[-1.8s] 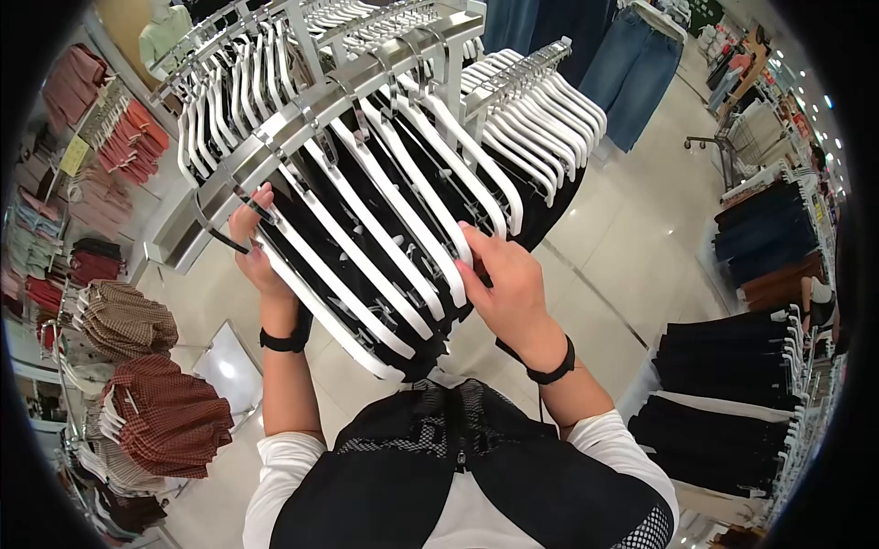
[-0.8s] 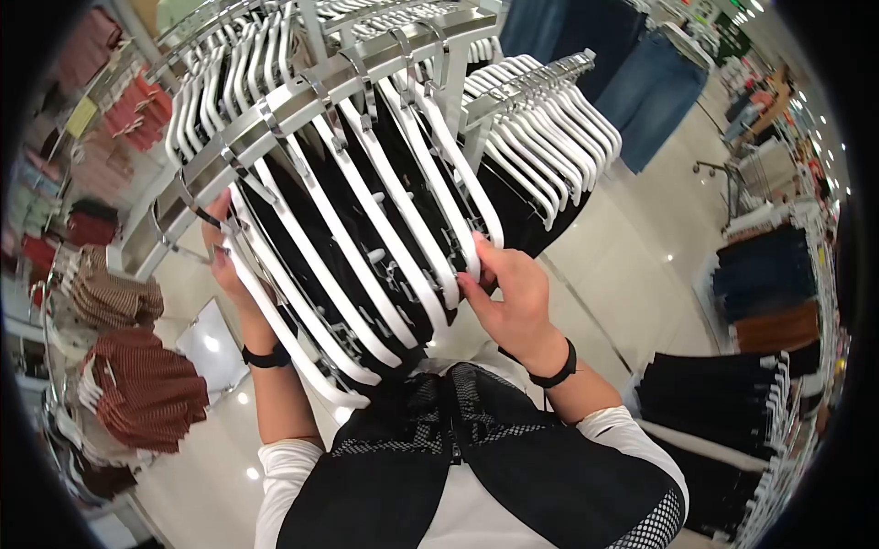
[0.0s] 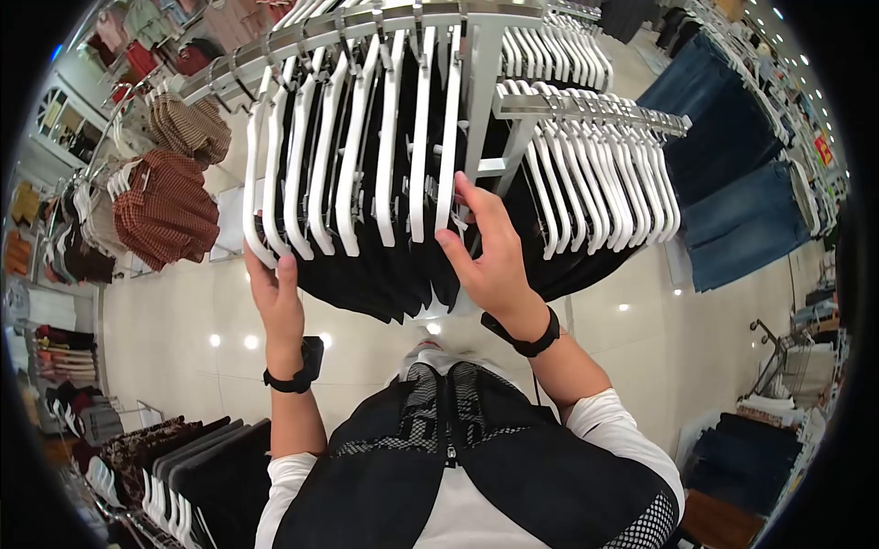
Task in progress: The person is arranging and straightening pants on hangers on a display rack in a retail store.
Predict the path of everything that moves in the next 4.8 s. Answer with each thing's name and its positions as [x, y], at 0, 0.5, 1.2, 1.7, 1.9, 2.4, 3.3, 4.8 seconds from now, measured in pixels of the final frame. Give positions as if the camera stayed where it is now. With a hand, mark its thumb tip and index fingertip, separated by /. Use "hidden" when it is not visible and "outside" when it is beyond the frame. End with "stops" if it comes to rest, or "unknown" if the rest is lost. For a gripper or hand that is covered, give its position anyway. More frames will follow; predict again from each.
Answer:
black pants on white hanger: [251, 185] [242, 176] [261, 163] [259, 164] [259, 164] [259, 164] [259, 164] hidden
black pants on white hanger: [449, 144] [442, 134] [452, 141] [430, 142] [430, 142] [430, 142] [430, 142] hidden
left hand: [282, 253]/[260, 219] [270, 258]/[261, 216] [355, 277]/[350, 260] [460, 329]/[450, 317] [546, 293]/[549, 280] [612, 241]/[613, 205] [620, 221]/[601, 187] [624, 211]/[602, 193]
right hand: [436, 236]/[465, 176] [434, 229]/[438, 173] [433, 242]/[452, 176] [580, 241]/[590, 207] [613, 268]/[622, 229] [653, 247]/[663, 214] [648, 228]/[649, 188] [673, 201]/[672, 188]

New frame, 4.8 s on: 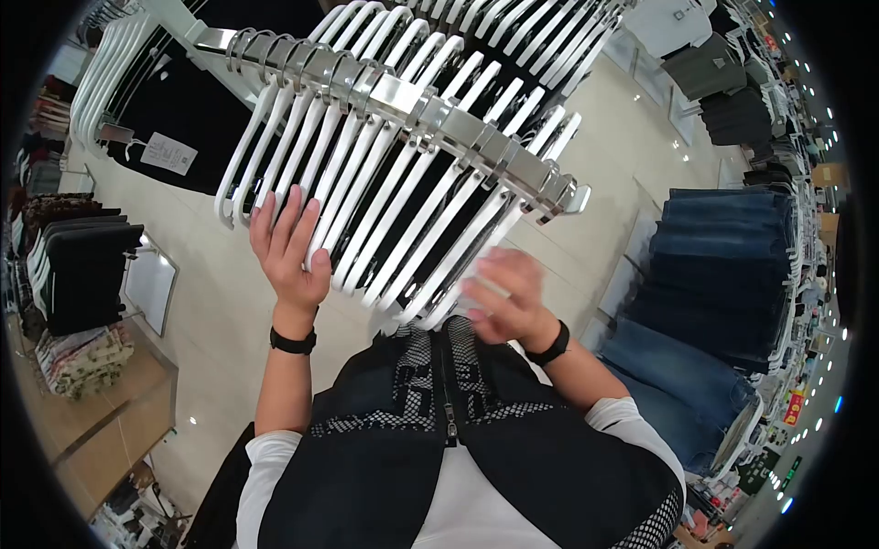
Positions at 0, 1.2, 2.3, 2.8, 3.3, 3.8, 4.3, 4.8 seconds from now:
left hand: [320, 245]/[314, 201] [444, 273]/[399, 251] [421, 260]/[373, 233] [416, 264]/[368, 233] [420, 257]/[370, 232] [433, 265]/[382, 237] [451, 281]/[406, 252] [449, 283]/[409, 248]
right hand: [468, 303]/[461, 284] [502, 159]/[471, 124] [489, 154]/[455, 112] [489, 153]/[454, 113] [488, 153]/[456, 113] [503, 155]/[475, 114] [578, 177]/[491, 131] [558, 184]/[494, 138]

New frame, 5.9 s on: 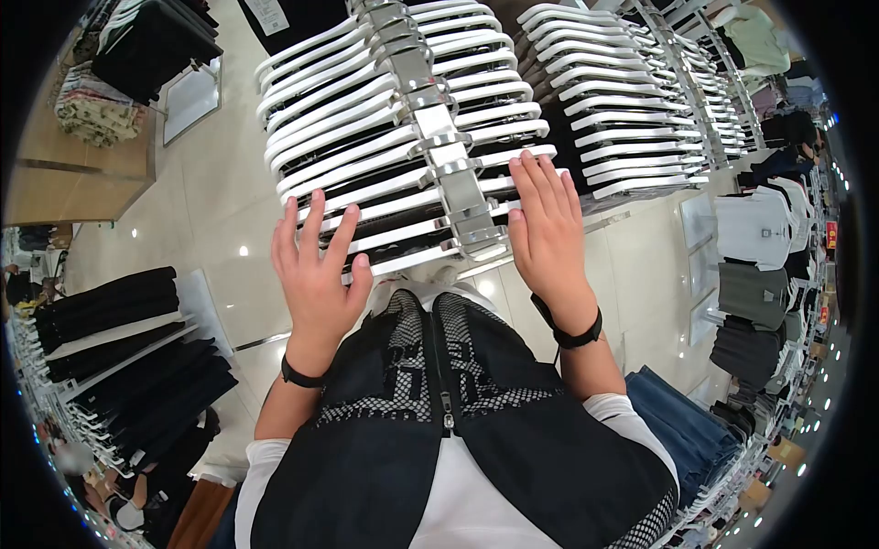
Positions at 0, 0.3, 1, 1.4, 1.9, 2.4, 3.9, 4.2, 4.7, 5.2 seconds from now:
left hand: [352, 258]/[353, 209] [350, 264]/[354, 211] [348, 249]/[344, 197] [346, 233]/[337, 190] [335, 279]/[308, 232] [336, 286]/[311, 237] [278, 202]/[270, 170] [274, 186]/[268, 160] [262, 170]/[270, 159] [267, 154]/[263, 144]
right hand: [517, 210]/[516, 163] [521, 230]/[518, 176] [516, 230]/[525, 182] [536, 202]/[537, 164] [529, 191]/[515, 147] [533, 192]/[514, 151] [521, 152]/[530, 108] [524, 159]/[533, 113] [521, 157]/[529, 113] [524, 163]/[531, 121]

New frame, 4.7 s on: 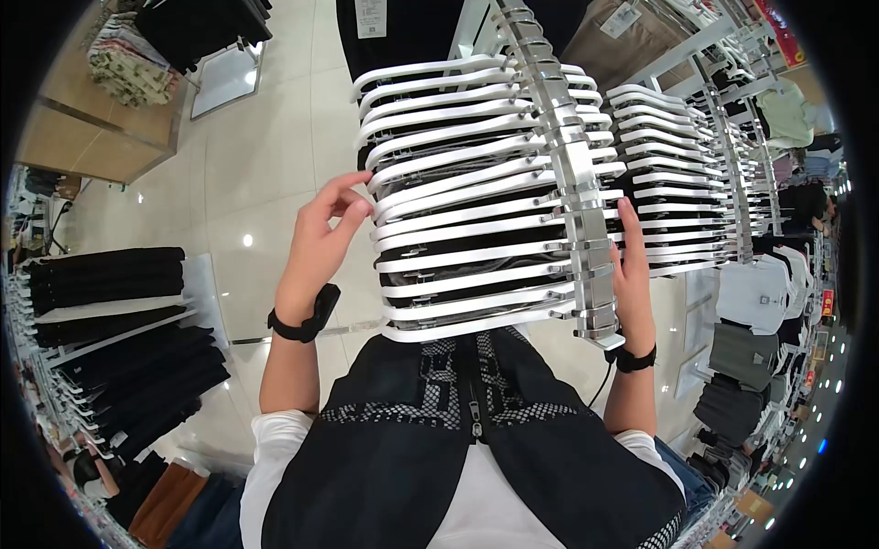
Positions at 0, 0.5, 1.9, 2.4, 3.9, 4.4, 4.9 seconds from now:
black pants on white hanger: [453, 151] [451, 146] [459, 146] [458, 146] [626, 182] hidden hidden
left hand: [363, 199]/[369, 187] [368, 180]/[364, 168] [369, 174]/[363, 150] [369, 173]/[358, 137] [608, 331]/[626, 325] [671, 276]/[683, 261] [662, 265]/[674, 256]
right hand: [608, 240]/[621, 201] [610, 246]/[621, 208] [608, 242]/[619, 203] [608, 244]/[621, 208] [676, 268]/[694, 237] [677, 287]/[689, 255] [706, 297]/[708, 287]

